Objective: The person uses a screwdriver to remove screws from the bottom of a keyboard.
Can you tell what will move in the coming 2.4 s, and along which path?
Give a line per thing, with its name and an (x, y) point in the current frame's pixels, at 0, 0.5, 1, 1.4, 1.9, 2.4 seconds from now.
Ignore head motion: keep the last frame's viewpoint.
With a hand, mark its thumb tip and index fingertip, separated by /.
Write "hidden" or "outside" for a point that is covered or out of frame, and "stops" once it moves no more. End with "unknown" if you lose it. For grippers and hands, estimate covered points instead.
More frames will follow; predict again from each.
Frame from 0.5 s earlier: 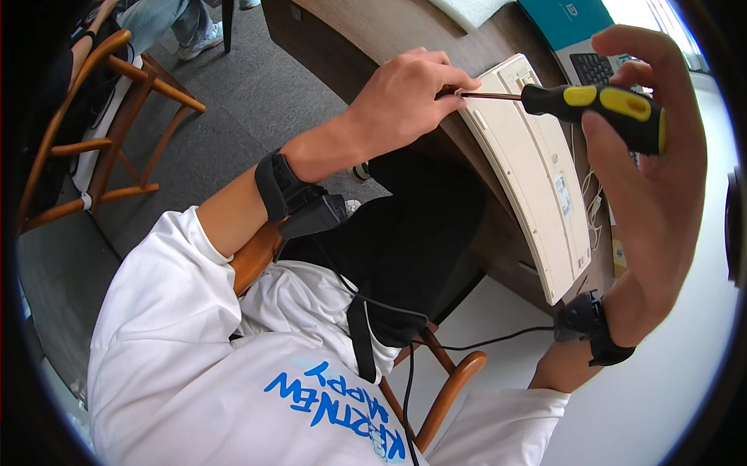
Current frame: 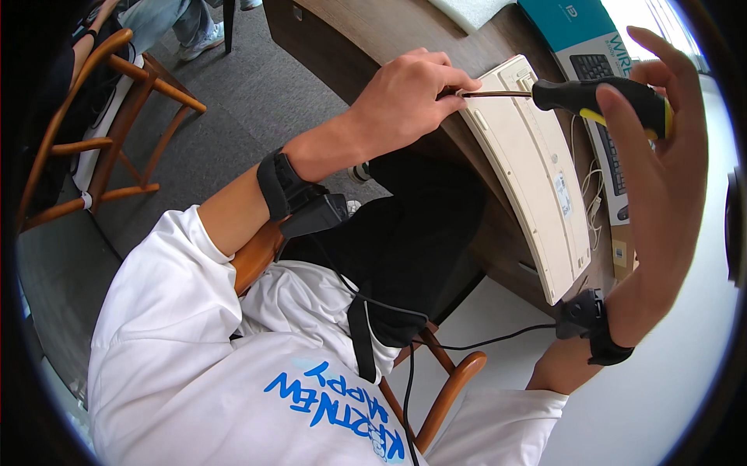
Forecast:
black and yellow screwdriver: (574, 97) (564, 88) (575, 103) (596, 141) (602, 262) (587, 306)
left hand: (462, 99)/(475, 81) (463, 99)/(472, 83) (463, 97)/(474, 79) (462, 97)/(467, 82) (467, 85)/(457, 78) (454, 75)/(450, 69)
right hand: (607, 100)/(629, 54) (599, 90)/(618, 67) (611, 101)/(624, 87) (643, 140)/(654, 126) (642, 278)/(656, 268) (614, 324)/(626, 312)

